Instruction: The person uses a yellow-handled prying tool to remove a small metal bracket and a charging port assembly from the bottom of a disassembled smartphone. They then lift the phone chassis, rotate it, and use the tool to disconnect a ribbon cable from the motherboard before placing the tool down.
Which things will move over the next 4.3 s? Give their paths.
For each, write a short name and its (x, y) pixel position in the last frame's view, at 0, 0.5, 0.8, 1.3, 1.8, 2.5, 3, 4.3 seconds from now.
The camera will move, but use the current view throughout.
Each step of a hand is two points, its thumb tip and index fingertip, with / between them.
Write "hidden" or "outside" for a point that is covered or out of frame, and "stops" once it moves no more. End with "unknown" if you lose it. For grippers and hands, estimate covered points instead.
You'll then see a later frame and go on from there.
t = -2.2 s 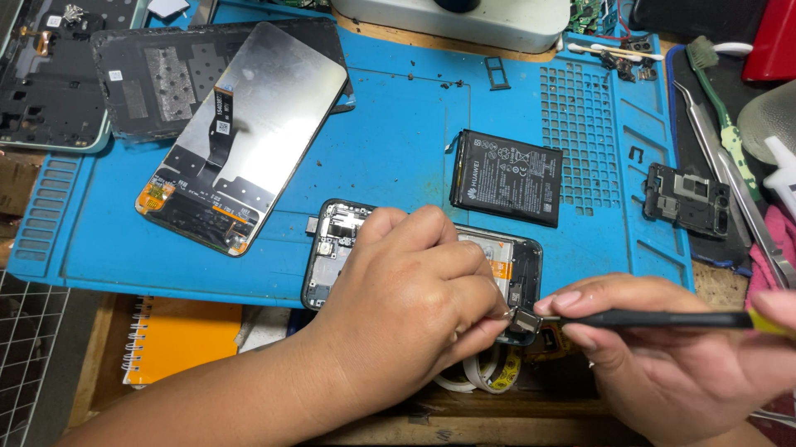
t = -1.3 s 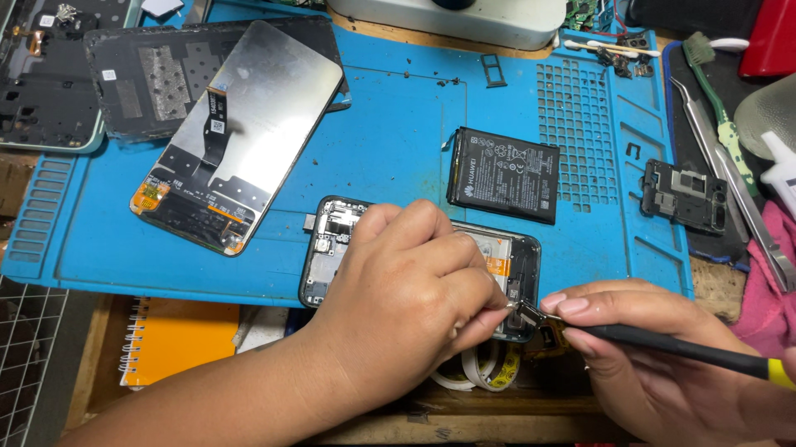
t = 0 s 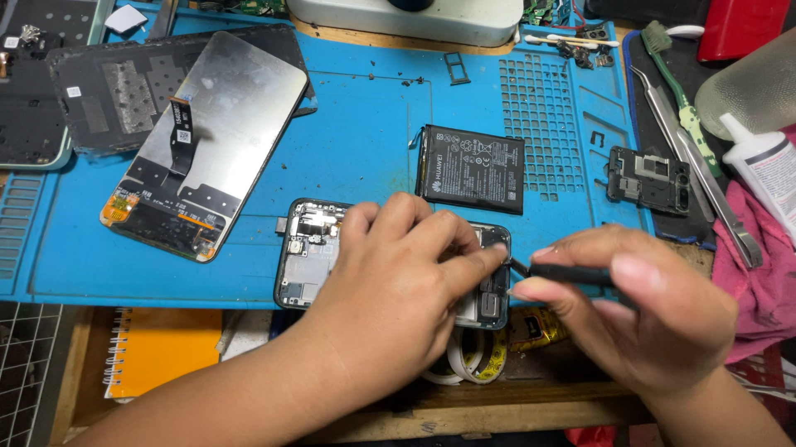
black screwdriver with yellow cap: (582, 274) (574, 256) (578, 246) (569, 259) (589, 257) (617, 188) (448, 13) (624, 193)
phone chassis with orange ribbon cable: (392, 263) (401, 273) (397, 272) (397, 279) (401, 279) (401, 278) (403, 274) (399, 263)
left hand: (450, 295)/(499, 251) (409, 346)/(419, 238) (405, 338)/(410, 249) (413, 347)/(410, 258) (415, 346)/(410, 255) (418, 342)/(407, 247) (421, 341)/(410, 248) (416, 327)/(408, 241)
right hand: (532, 291)/(610, 241) (535, 275)/(612, 219) (550, 285)/(633, 213) (546, 288)/(610, 234) (550, 268)/(639, 220) (582, 216)/(624, 123) (424, 48)/outside (598, 211)/(684, 138)

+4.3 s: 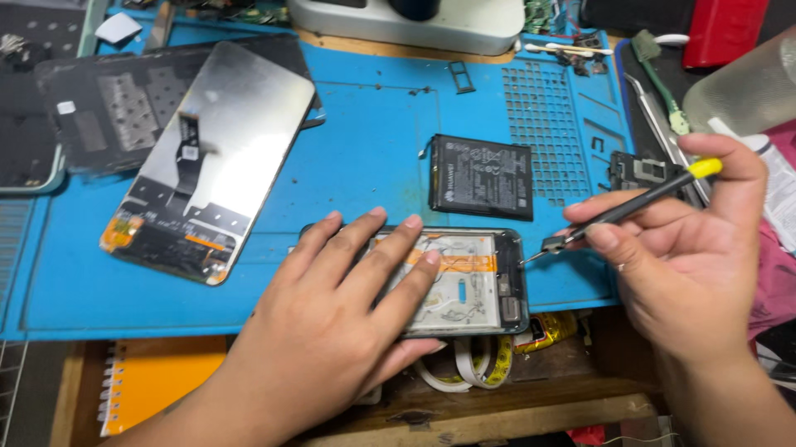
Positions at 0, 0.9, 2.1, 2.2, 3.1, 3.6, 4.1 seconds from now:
black screwdriver with yellow cap: (628, 207) (602, 223) (609, 230) (609, 230) (562, 274) (574, 268) (572, 265)
right hand: (604, 224)/(683, 156) (578, 242)/(649, 165) (585, 246)/(663, 173) (583, 245)/(664, 175) (547, 302)/(599, 256) (543, 298)/(594, 235) (537, 297)/(606, 234)

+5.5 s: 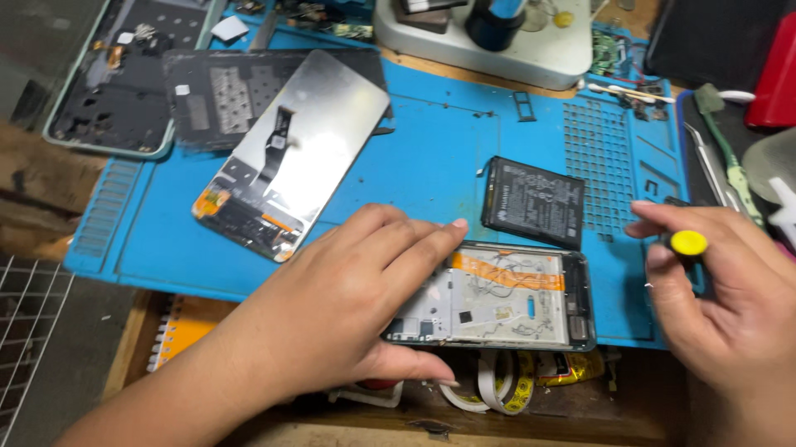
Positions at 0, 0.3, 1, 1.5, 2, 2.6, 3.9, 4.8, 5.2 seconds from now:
black screwdriver with yellow cap: (692, 258) (675, 270) (778, 253) outside (642, 223) (660, 248) stops
phone chassis with orange ribbon cable: (473, 296) (476, 298) (480, 298) (487, 304) (486, 300) (543, 262) (718, 203) (753, 249) outside
phone display panel with silver back: (291, 156) (291, 156) (291, 156) (291, 156) (291, 156) (291, 156) (506, 240) (568, 248) (611, 282)
left hand: (446, 383)/(454, 226) (442, 382)/(455, 221) (444, 369)/(453, 236) (451, 373)/(459, 236) (441, 361)/(466, 261) (412, 321)/(394, 201) (453, 290)/(468, 229) (568, 413)/(551, 198) (576, 442)/(559, 225)
right hand: (653, 241)/(653, 204) (627, 242)/(626, 215) (713, 224)/(713, 206) outside (643, 246)/(647, 221) (639, 305)/(634, 261) outside/(660, 205) (706, 380)/(660, 228) (702, 428)/(641, 206)

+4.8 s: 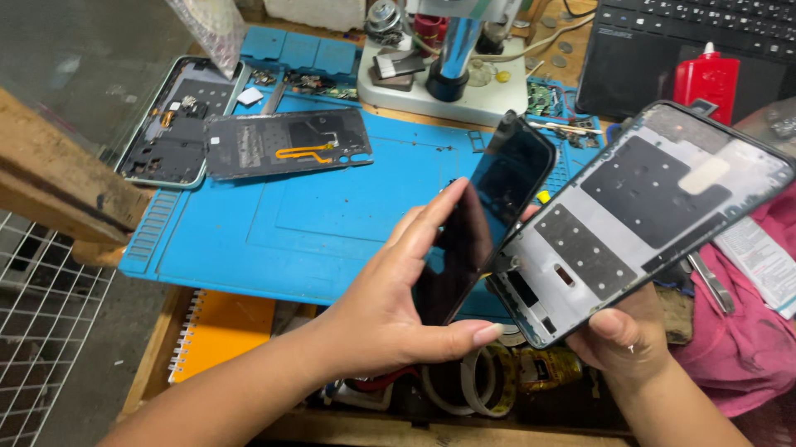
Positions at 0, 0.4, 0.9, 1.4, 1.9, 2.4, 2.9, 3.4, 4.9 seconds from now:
phone chassis with orange ribbon cable: (628, 221) (633, 223) (634, 228) (648, 239) (645, 263) (633, 280) (560, 253) (498, 236) (484, 237)
phone display panel with silver back: (483, 221) (513, 243) (511, 235) (522, 249) (519, 252) (527, 264) (508, 254) (491, 218) (474, 230)
left hand: (486, 340)/(460, 183) (498, 368)/(463, 198) (501, 366)/(454, 192) (501, 375)/(464, 203) (500, 378)/(467, 205) (499, 393)/(481, 212) (493, 398)/(472, 211) (478, 369)/(474, 206) (466, 347)/(471, 208)
right hand: (601, 321)/(574, 218) (570, 331)/(547, 197) (560, 335)/(558, 229) (563, 343)/(559, 228) (526, 354)/(530, 233) (500, 365)/(515, 253) (480, 357)/(522, 237) (515, 314)/(529, 301) (483, 345)/(489, 319)

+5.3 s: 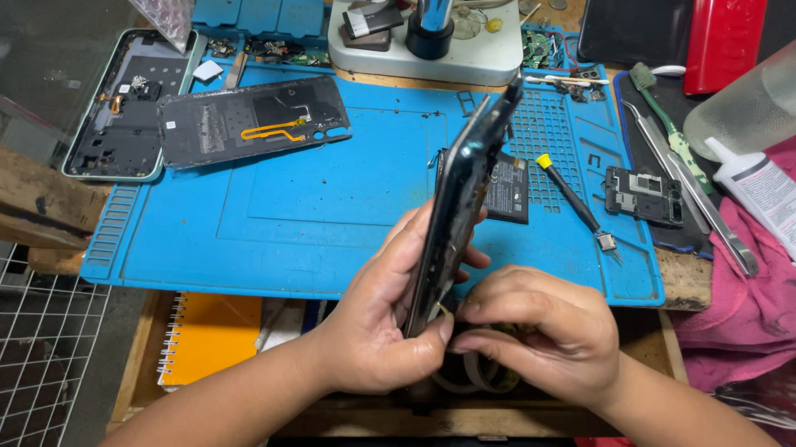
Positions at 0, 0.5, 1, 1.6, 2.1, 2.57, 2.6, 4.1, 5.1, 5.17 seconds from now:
phone chassis with orange ribbon cable: (458, 217) (441, 218) (434, 225) (414, 235) (415, 239) (417, 236) (417, 236) (411, 231) (404, 223) (404, 223)
phone display panel with silver back: (442, 211) (400, 224) (387, 232) hidden hidden hidden hidden hidden hidden hidden
left hand: (438, 328)/(458, 203) (437, 323)/(458, 213) (435, 331)/(465, 238) (432, 328)/(471, 236) (426, 330)/(474, 233) (431, 327)/(474, 233) (431, 327)/(475, 234) (441, 333)/(473, 230) (436, 327)/(460, 222) (438, 327)/(459, 222)
right hand: (464, 346)/(475, 316) (465, 334)/(457, 323) (466, 340)/(453, 328) (467, 343)/(468, 334) (471, 355)/(456, 335) (466, 359)/(457, 332) (465, 359)/(456, 333) (468, 350)/(458, 327) (476, 343)/(458, 316) (476, 348)/(458, 315)

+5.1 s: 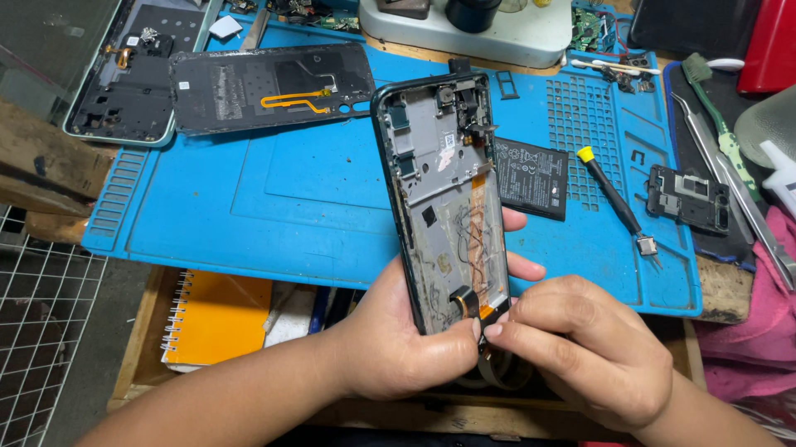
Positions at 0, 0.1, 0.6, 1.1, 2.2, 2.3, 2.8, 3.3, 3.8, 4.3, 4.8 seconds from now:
phone chassis with orange ribbon cable: (444, 214) (444, 214) (442, 212) (437, 212) (437, 216) (438, 216) (440, 222) (419, 201) (476, 239) (528, 319) (549, 340)
left hand: (475, 330)/(506, 216) (476, 330)/(504, 216) (480, 323)/(498, 217) (484, 328)/(496, 216) (483, 330)/(502, 221) (481, 329)/(501, 220) (491, 334)/(505, 223) (467, 314)/(483, 204) (484, 367)/(527, 264) (517, 436)/(561, 320) outside/(574, 337)
right hand: (513, 348)/(499, 320) (513, 353)/(499, 319) (506, 350)/(498, 317) (496, 339)/(496, 325) (496, 334)/(516, 331) (499, 334)/(517, 334) (505, 339)/(527, 351) (535, 346)/(548, 348) (572, 310)/(591, 295) (598, 299)/(653, 284) (629, 292)/(656, 276)

